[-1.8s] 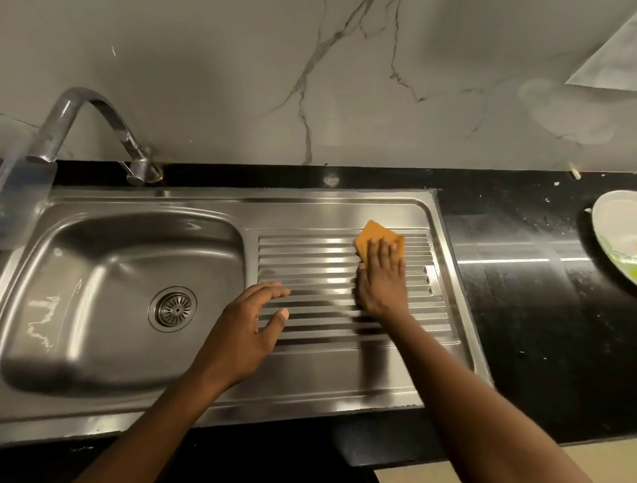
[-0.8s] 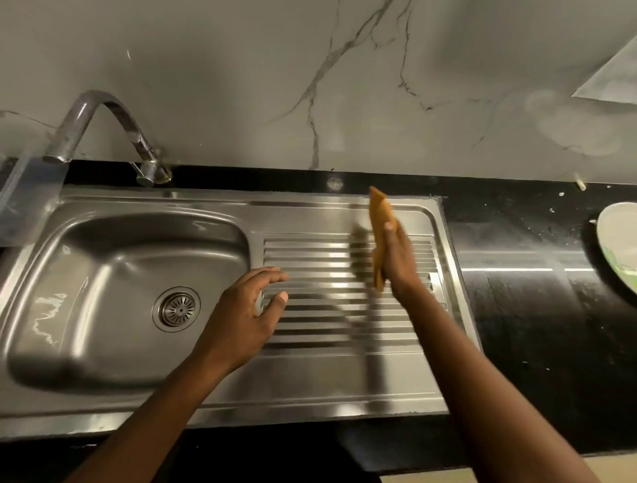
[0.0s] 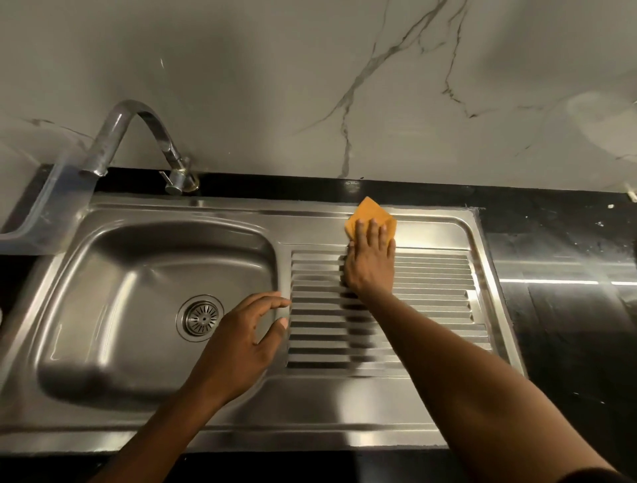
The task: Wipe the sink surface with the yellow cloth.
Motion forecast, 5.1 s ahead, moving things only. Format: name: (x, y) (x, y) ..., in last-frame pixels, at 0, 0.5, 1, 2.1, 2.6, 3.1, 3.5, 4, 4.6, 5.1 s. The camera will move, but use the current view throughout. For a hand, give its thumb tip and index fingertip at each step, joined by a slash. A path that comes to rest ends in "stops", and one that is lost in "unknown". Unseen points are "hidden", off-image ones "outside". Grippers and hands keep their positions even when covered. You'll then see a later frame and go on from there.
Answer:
yellow-orange cloth: (370, 223) (297, 240) (274, 298) (247, 447) (125, 458) (27, 418) (51, 378) (20, 401) outside (19, 302)
left hand: (284, 320)/(292, 302) (253, 343)/(262, 324) (215, 374)/(229, 351) (142, 472)/(152, 441) (45, 475)/(59, 450) outside outside outside outside outside
right hand: (351, 241)/(365, 220) (293, 264)/(289, 238) (276, 327)/(266, 301) outside/(242, 446) outside/(106, 469) (16, 478)/(8, 433) (27, 365)/(46, 352) (5, 461)/outside outside (21, 339)/(10, 303)

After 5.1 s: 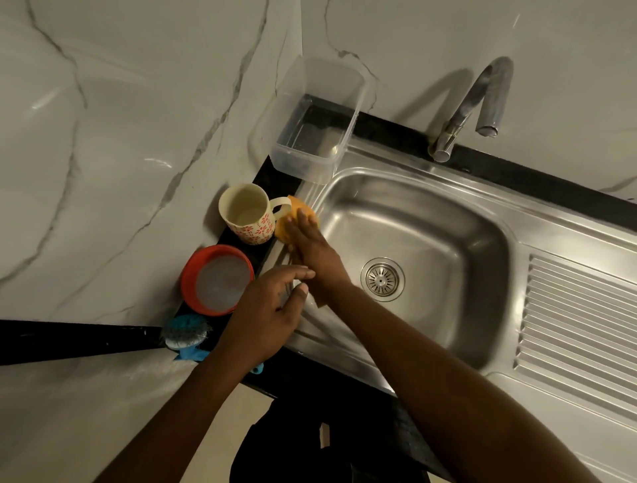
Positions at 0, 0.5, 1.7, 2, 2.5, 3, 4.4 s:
yellow-orange cloth: (296, 220) (350, 287) (391, 232) (453, 200) (368, 158) (401, 135) (318, 265)
left hand: (303, 283)/(315, 270) (319, 278)/(328, 265) (355, 257)/(364, 247) (354, 251)/(365, 239) (351, 217)/(357, 207) (341, 167)/(328, 155) (329, 160)/(318, 166)
right hand: (291, 252)/(288, 218) (348, 286)/(335, 262) (411, 216)/(403, 212) (479, 182)/(491, 174) (364, 187)/(359, 156) (383, 157)/(406, 127) (328, 267)/(319, 250)

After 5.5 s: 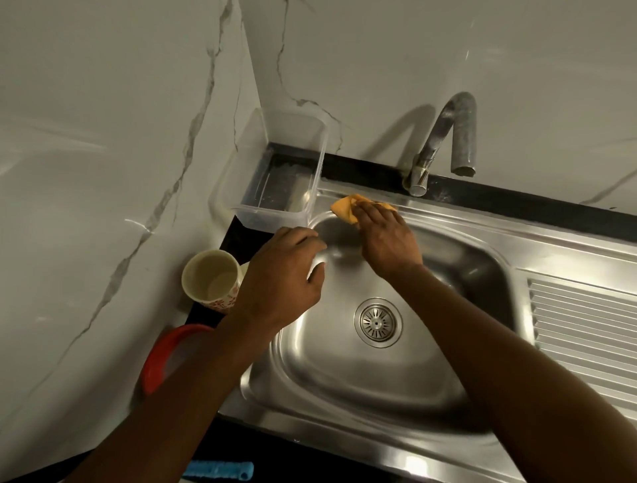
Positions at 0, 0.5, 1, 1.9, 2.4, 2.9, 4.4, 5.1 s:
yellow-orange cloth: (355, 208) (412, 239) (303, 242) (373, 402) (375, 403) (377, 403) (457, 385) (428, 289)
left hand: (318, 267)/(319, 248) (315, 299)/(314, 280) (283, 327)/(298, 303) (293, 356)/(313, 336) (322, 368)/(337, 349) (370, 380)/(385, 356) (390, 374)/(405, 351) (350, 371)/(368, 353)
right hand: (362, 231)/(357, 203) (424, 233)/(416, 235) (304, 241)/(308, 239) (371, 401)/(388, 415) (304, 383)/(300, 381) (391, 425)/(398, 418) (464, 408)/(461, 390) (435, 309)/(426, 279)

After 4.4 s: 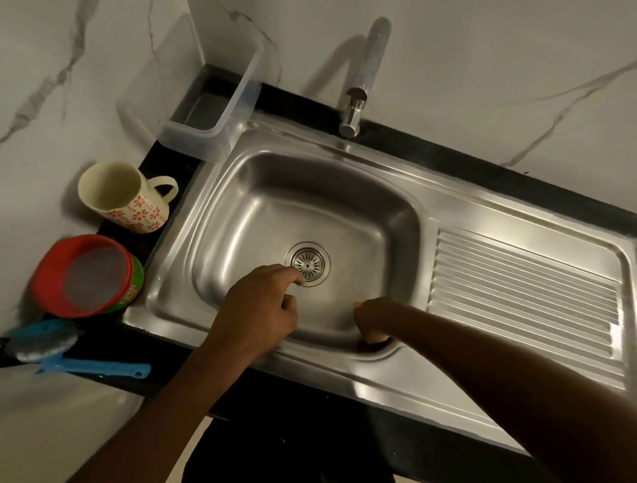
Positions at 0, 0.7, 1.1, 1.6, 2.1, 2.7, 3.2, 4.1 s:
yellow-orange cloth: (364, 319) (356, 236) (322, 287) (256, 296) (363, 228) (253, 228) (271, 316) (380, 207)
left hand: (285, 294)/(304, 275) (253, 292)/(273, 278) (253, 287)/(275, 274) (248, 273)/(264, 262) (240, 267)/(260, 255) (231, 267)/(249, 252) (238, 261)/(259, 249) (230, 254)/(250, 243)
right hand: (365, 337)/(368, 324) (359, 254)/(356, 226) (317, 299)/(320, 287) (259, 311)/(255, 294) (369, 240)/(372, 233) (262, 248)/(246, 232) (289, 316)/(277, 310) (378, 203)/(388, 205)

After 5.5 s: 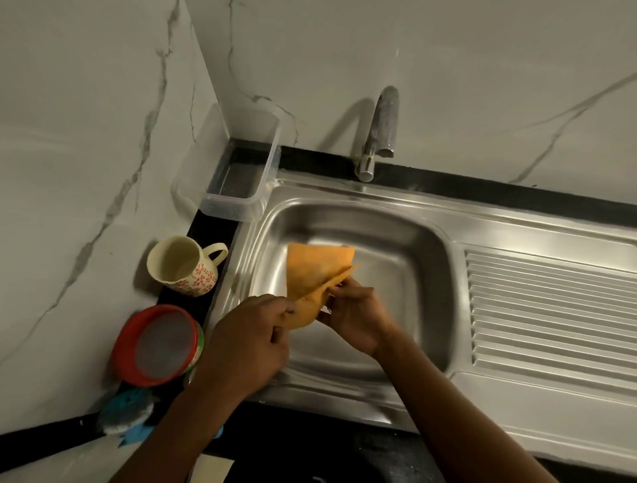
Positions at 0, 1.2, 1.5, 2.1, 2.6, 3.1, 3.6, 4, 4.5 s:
yellow-orange cloth: (316, 280) (384, 306) (347, 313) (306, 273) (312, 275) (292, 255) (251, 155) (231, 153) (241, 174)
left hand: (280, 327)/(295, 305) (347, 289)/(341, 293) (300, 274)/(297, 278) (297, 243)/(306, 258) (286, 256)/(264, 227) (274, 221)/(267, 219) (206, 204)/(199, 189) (200, 226)/(192, 215) (195, 239)/(186, 223)
right hand: (325, 293)/(315, 272) (428, 304)/(416, 252) (398, 270)/(395, 258) (301, 281)/(288, 276) (327, 245)/(314, 250) (309, 242)/(289, 218) (250, 135)/(250, 122) (231, 134)/(234, 122) (230, 148)/(238, 157)

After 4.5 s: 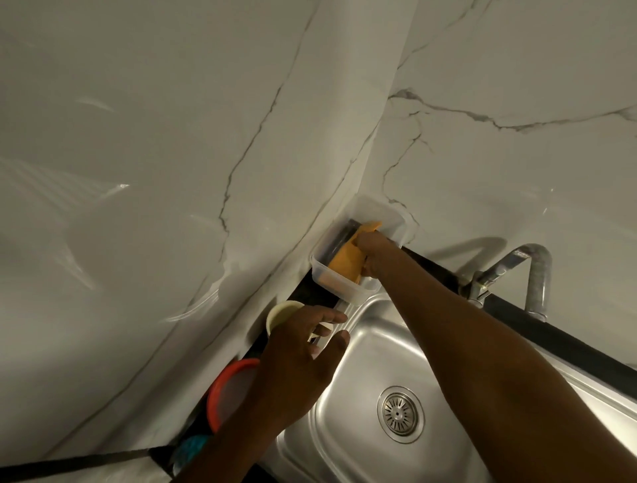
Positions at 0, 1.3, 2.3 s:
yellow-orange cloth: (351, 255) (357, 281) (357, 281)
blue dish brush: (189, 454) (189, 454) (221, 444)
left hand: (346, 335)/(345, 319) outside outside
right hand: (354, 233)/(355, 240) outside outside

